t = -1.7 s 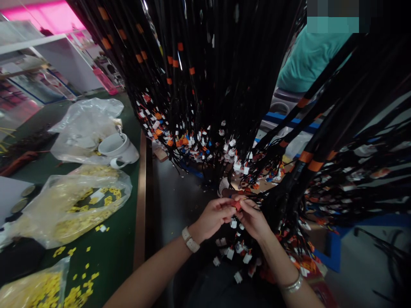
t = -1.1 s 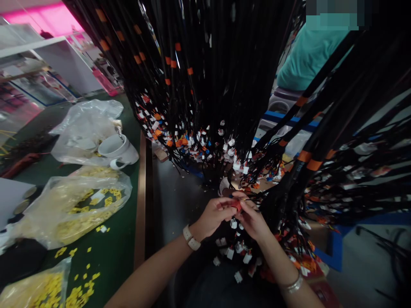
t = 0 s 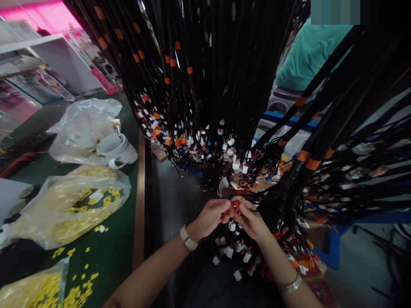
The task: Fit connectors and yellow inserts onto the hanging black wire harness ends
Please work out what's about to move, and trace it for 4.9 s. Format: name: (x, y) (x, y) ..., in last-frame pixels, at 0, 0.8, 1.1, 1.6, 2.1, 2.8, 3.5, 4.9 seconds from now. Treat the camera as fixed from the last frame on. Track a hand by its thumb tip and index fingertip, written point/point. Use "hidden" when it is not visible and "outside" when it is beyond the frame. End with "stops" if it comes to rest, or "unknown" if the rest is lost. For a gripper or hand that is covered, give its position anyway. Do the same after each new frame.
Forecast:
small red wire connector: (235, 205) (236, 197) (238, 193) (238, 192) (239, 192) (241, 192) stops
small white wire connector: (232, 226) (222, 211) (228, 203) stops
left hand: (231, 203)/(233, 214) (214, 192)/(213, 189) (216, 192)/(218, 190) (221, 196)/(221, 190) (223, 198)/(222, 192) (223, 197)/(222, 192) (228, 202)/(226, 194) (230, 203)/(229, 200)
right hand: (240, 205)/(235, 206) (221, 203)/(221, 206) (232, 196)/(229, 199) (232, 197)/(229, 197) (232, 199)/(230, 197) (232, 203)/(232, 196) (233, 203)/(234, 196) (233, 204)/(235, 199)

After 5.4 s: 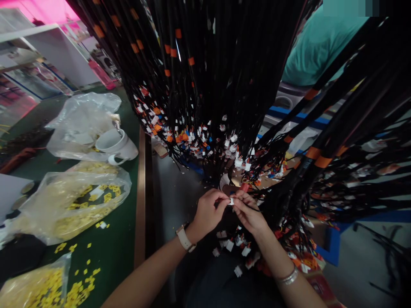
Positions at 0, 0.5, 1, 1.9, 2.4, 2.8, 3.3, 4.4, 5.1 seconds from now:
small white wire connector: (231, 201) (231, 201) (232, 201) (233, 202) (233, 203) (234, 202) (235, 203) (236, 209) (235, 207)
left hand: (228, 199)/(230, 202) (227, 199)/(230, 202) (227, 203)/(229, 204) (229, 205)/(232, 205) (229, 207)/(232, 207) (228, 206)/(234, 205) (236, 203)/(232, 200) (242, 213)/(241, 198) (222, 190)/(237, 195)

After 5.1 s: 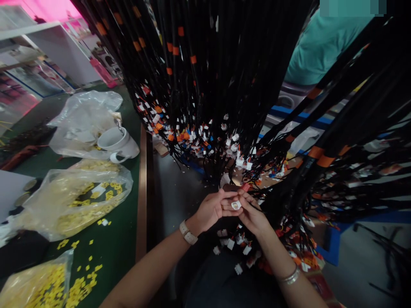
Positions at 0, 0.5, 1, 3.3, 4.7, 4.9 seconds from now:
small red wire connector: (246, 187) (244, 196) (244, 196) (242, 215) (227, 215) (223, 197)
small white wire connector: (236, 205) (216, 190) (223, 180) (229, 246) (216, 224) (213, 212)
black harness bunch with orange and blue connectors: hidden hidden hidden hidden (264, 270) (263, 281)
left hand: (223, 189)/(238, 194) (218, 186)/(222, 182) (210, 179)/(214, 175) (241, 203)/(254, 209) (227, 208)/(229, 208) (223, 193)/(223, 193)
right hand: (240, 198)/(239, 193) (222, 212)/(220, 202) (219, 225)/(215, 222) (212, 228)/(212, 227) (272, 231)/(275, 215) (259, 230)/(259, 223)

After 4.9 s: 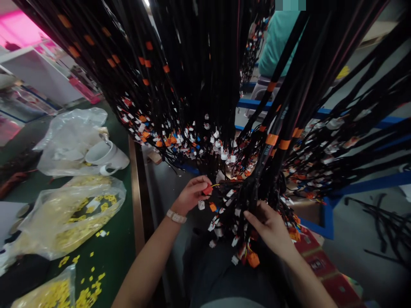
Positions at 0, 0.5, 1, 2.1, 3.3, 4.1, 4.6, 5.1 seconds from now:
black harness bunch with orange and blue connectors: (252, 258) (240, 267) (232, 253) (245, 299) (233, 244) (247, 268) (239, 264) hidden
left hand: (208, 186)/(209, 186) (212, 183)/(213, 179) (230, 207)/(236, 188) (233, 202)/(232, 182) (243, 219)/(244, 225) (228, 197)/(255, 212) (224, 196)/(242, 210) (203, 188)/(204, 178)
right hand: (245, 214)/(245, 208) (238, 226)/(235, 222) (233, 220)/(233, 223) (234, 239)/(235, 249) (245, 220)/(245, 207) (256, 242)/(242, 217) (240, 245)/(223, 242) unknown

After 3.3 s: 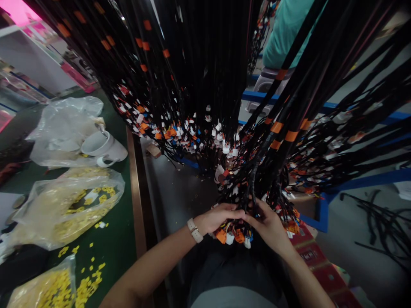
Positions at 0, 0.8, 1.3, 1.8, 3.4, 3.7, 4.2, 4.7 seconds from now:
black harness bunch with orange and blue connectors: (234, 236) (247, 260) (240, 255) hidden (252, 215) (249, 215) (248, 215) (244, 216)
handful of yellow inserts: hidden hidden hidden hidden hidden hidden (96, 196) (133, 197)
left hand: (245, 213)/(245, 219) (230, 191)/(257, 206) (226, 189)/(244, 204) (206, 181)/(206, 170) (98, 202)/(96, 203) (100, 204)/(98, 201) (101, 200)/(98, 198) unknown
right hand: (246, 213)/(247, 201) (256, 235)/(244, 210) (241, 237)/(224, 235) unknown

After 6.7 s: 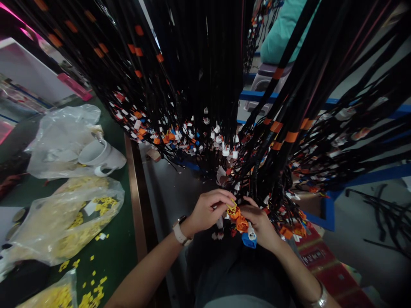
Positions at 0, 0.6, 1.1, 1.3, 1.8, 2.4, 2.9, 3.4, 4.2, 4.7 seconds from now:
black harness bunch with orange and blue connectors: (242, 224) (243, 224) (243, 224) (243, 224) (242, 224) (250, 222) (250, 221) (248, 222) (253, 222) (252, 215)
handful of yellow inserts: (232, 209) (234, 210) (232, 210) (232, 209) (233, 212) (237, 211) (237, 212) (237, 220) (237, 215) (233, 210)
left hand: (229, 203)/(235, 208) (232, 205)/(236, 206) (233, 213)/(235, 209) (231, 211)/(234, 209) (232, 212)/(236, 214) (236, 218)/(235, 219) (238, 221)/(237, 223) (238, 221)/(238, 225) (239, 223)/(236, 225) (237, 214)/(236, 210)
right hand: (239, 220)/(231, 221) (238, 220)/(232, 221) (237, 221)/(230, 220) (237, 221)/(231, 220) (237, 222)/(231, 221) (238, 221)/(237, 223) (239, 221)/(237, 223) (241, 220)/(236, 223) (239, 217)/(242, 224) (238, 212)/(243, 220)

